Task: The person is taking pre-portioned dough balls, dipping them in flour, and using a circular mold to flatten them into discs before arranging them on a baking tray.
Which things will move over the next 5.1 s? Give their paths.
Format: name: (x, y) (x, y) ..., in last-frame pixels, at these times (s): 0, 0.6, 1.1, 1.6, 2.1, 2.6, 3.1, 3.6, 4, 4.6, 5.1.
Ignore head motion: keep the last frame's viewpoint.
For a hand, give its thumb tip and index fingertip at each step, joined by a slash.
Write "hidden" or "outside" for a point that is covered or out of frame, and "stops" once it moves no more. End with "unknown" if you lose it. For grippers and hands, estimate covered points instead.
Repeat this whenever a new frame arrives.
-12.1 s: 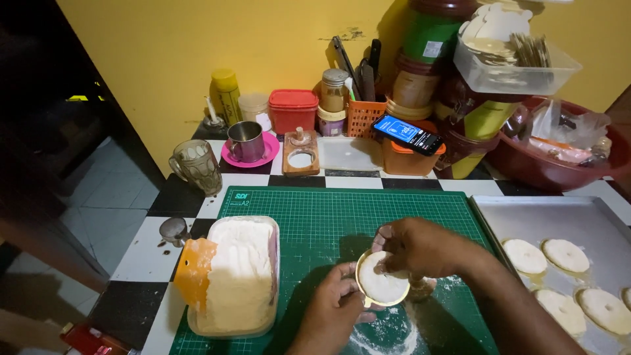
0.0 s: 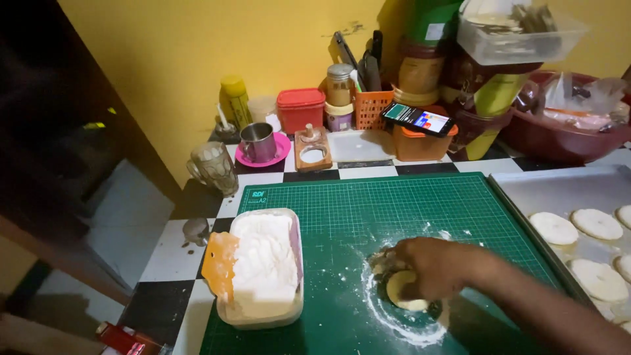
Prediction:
round wooden press with peg handle: hidden hidden (424, 255) (406, 292) stops
right hand: (401, 296)/(394, 266) (407, 281)/(397, 253) (433, 254)/(424, 248) (401, 288)/(402, 290) (399, 289)/(406, 289) (398, 298)/(407, 293) (401, 297)/(409, 290) (413, 289)/(402, 267) (408, 278)/(406, 273) (420, 295)/(414, 281) (412, 283)/(407, 277)

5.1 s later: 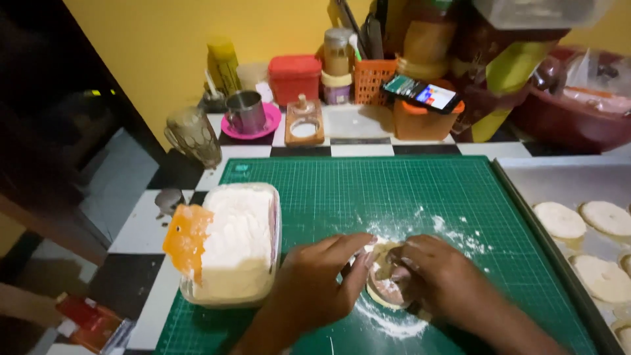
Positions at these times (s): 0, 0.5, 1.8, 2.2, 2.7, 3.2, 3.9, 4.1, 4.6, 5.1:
round wooden press with peg handle: (389, 277) (391, 281) (401, 267) (389, 277) (392, 268) (389, 278) (387, 285) (390, 280) (400, 255) (434, 220)
right hand: (398, 270)/(394, 263) (405, 276)/(391, 266) (415, 260)/(404, 257) (389, 268)/(390, 262) (391, 271)/(400, 268) (391, 277)/(385, 267) (392, 282)/(399, 278) (391, 284)/(392, 275) (409, 257)/(401, 255) (445, 261)/(425, 249)

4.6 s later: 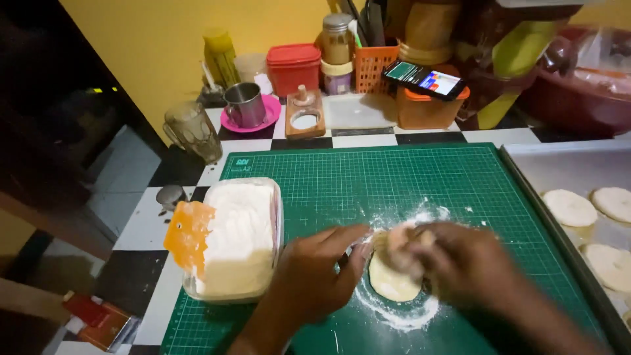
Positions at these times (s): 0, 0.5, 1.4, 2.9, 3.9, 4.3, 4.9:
round wooden press with peg handle: (403, 249) (435, 210) stops
piece of dough: (394, 278) (394, 278) (390, 274) (393, 270) (382, 272) (382, 266) (387, 266)
right hand: (413, 251)/(405, 248) (450, 254)/(430, 241) (400, 294)/(396, 290) (399, 305)/(395, 282) (399, 308)/(387, 281) (397, 294)/(384, 277) (400, 304)/(386, 276)

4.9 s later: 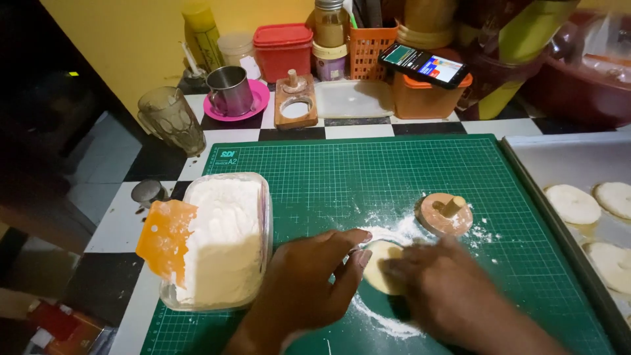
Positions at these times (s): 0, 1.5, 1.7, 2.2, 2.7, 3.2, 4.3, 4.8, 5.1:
round wooden press with peg handle: (445, 215) (445, 215) (445, 215) (445, 215) (445, 215) (445, 215) (445, 215) (445, 215) (403, 229)
piece of dough: (385, 267) (394, 290) (390, 244) (385, 272) (383, 280) (388, 271) (395, 283) stops
right hand: (397, 304)/(382, 275) (403, 275)/(402, 271) (411, 264)/(407, 259) (406, 294)/(395, 280) (399, 303)/(394, 294) (404, 306)/(383, 275) (375, 317)/(380, 249) (452, 227)/(463, 196) (444, 229)/(443, 229)

